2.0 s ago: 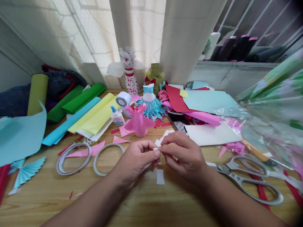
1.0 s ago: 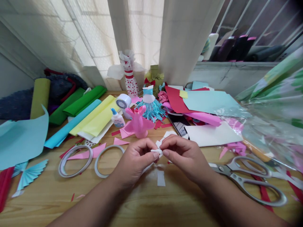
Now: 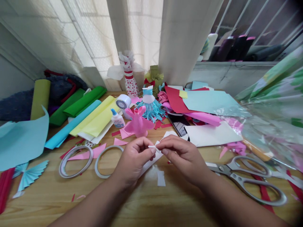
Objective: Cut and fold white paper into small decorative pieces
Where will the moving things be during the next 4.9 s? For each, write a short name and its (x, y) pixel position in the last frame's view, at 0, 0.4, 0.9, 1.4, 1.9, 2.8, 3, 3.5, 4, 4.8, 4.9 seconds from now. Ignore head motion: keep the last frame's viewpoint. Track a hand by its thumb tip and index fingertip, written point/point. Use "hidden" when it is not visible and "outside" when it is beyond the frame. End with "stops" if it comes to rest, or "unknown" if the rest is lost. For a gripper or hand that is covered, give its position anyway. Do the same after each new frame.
small folded white paper piece: (154, 148) (156, 150) (155, 151) (157, 153) (156, 152) (158, 150) (158, 150) (159, 150) (159, 149) (158, 148) (157, 146)
left hand: (156, 150)/(153, 151) (159, 152)/(153, 153) (157, 151)/(151, 154) (160, 158)/(157, 160) (160, 155)/(155, 157) (159, 148)/(155, 153) (159, 148)/(155, 156) (157, 152)/(158, 161) (160, 148)/(158, 151) (158, 148)/(154, 151) (157, 146)/(155, 150)
right hand: (164, 149)/(156, 150) (160, 151)/(162, 147) (162, 153)/(163, 156) (160, 151)/(163, 154) (161, 153)/(158, 154) (163, 149)/(162, 154) (163, 149)/(163, 155) (160, 151)/(162, 153) (161, 147)/(161, 148) (161, 147)/(164, 150) (164, 141)/(164, 145)

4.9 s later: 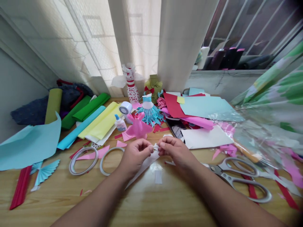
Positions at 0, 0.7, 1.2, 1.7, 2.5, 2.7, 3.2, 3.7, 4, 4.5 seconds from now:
long white paper strip: (144, 166) (144, 166) (147, 166) (164, 182) (219, 159) (214, 165) (171, 193) (159, 204) (160, 198) (155, 188)
small folded white paper piece: (155, 148) hidden hidden (125, 175) stops
small white paper rectangle: (158, 177) (158, 177) (158, 177) (153, 169) (147, 157) (145, 155) (137, 150) stops
left hand: (155, 147)/(152, 151) (148, 154)/(150, 152) (139, 173)/(138, 176) (151, 188)/(152, 190) outside/(171, 204) (162, 197)/(161, 169) (164, 193)/(164, 187) (160, 191)/(154, 210) (157, 185)/(155, 190) (147, 173)/(145, 182)
right hand: (160, 143)/(160, 146) (176, 149)/(175, 152) (197, 167)/(193, 166) (166, 201)/(160, 192) (216, 156)/(215, 157) (208, 163)/(207, 165) (165, 178)/(166, 186) (155, 183)/(158, 188) (155, 188)/(161, 195) (159, 193)/(163, 199)

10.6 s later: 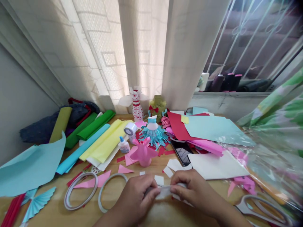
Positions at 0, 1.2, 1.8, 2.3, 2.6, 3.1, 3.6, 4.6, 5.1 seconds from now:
long white paper strip: (163, 190) (162, 206) (147, 212) (133, 194) (140, 204) outside stops
small white paper square: (159, 180) (159, 180) (159, 180) (159, 180) (160, 182) (160, 185) (161, 187) (159, 187) (161, 188)
left hand: (158, 191)/(155, 197) (167, 210)/(164, 211) (160, 188)/(154, 198) (146, 171)/(142, 180) (153, 181)/(146, 191) (156, 205)/(155, 208) (152, 192)/(156, 192) (162, 194)/(158, 197) (160, 190)/(158, 198)
right hand: (170, 190)/(172, 194) (170, 194)/(172, 197) (172, 181)/(173, 185) (173, 179)/(168, 177) (161, 190)/(159, 185) (165, 189)/(163, 190) (164, 196)/(163, 192) (163, 191)/(164, 194) (166, 192)/(165, 193)

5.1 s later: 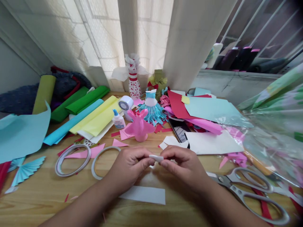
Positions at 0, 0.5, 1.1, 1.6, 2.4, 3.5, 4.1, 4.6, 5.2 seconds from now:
left hand: (155, 160)/(153, 168) (155, 161)/(155, 170) (156, 161)/(151, 175) (157, 159)/(154, 172) (157, 162)/(156, 169) (156, 160)/(156, 165) (153, 159)/(150, 166) (154, 160)/(151, 167) (154, 161)/(151, 169)
right hand: (162, 162)/(160, 163) (156, 169)/(161, 171) (163, 168)/(160, 156) (165, 156)/(158, 154) (161, 159)/(161, 163) (158, 159)/(158, 163) (159, 158)/(161, 163) (159, 161)/(161, 167) (159, 162)/(161, 168)

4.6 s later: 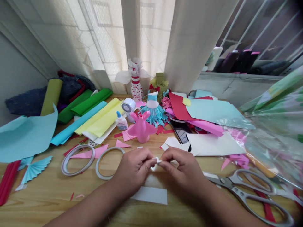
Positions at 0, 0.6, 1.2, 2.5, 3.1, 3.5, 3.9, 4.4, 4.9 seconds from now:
left hand: (156, 160)/(153, 167) (156, 161)/(153, 169) (154, 160)/(155, 167) (157, 157)/(151, 157) (154, 158)/(153, 154) (155, 160)/(153, 161) (156, 163)/(153, 166) (155, 161)/(153, 163) (157, 159)/(155, 163)
right hand: (160, 161)/(162, 167) (160, 162)/(162, 168) (161, 164)/(162, 170) (163, 163)/(163, 154) (165, 156)/(165, 150) (164, 161)/(163, 158) (168, 154)/(168, 156) (165, 160)/(164, 161) (163, 158)/(164, 163)

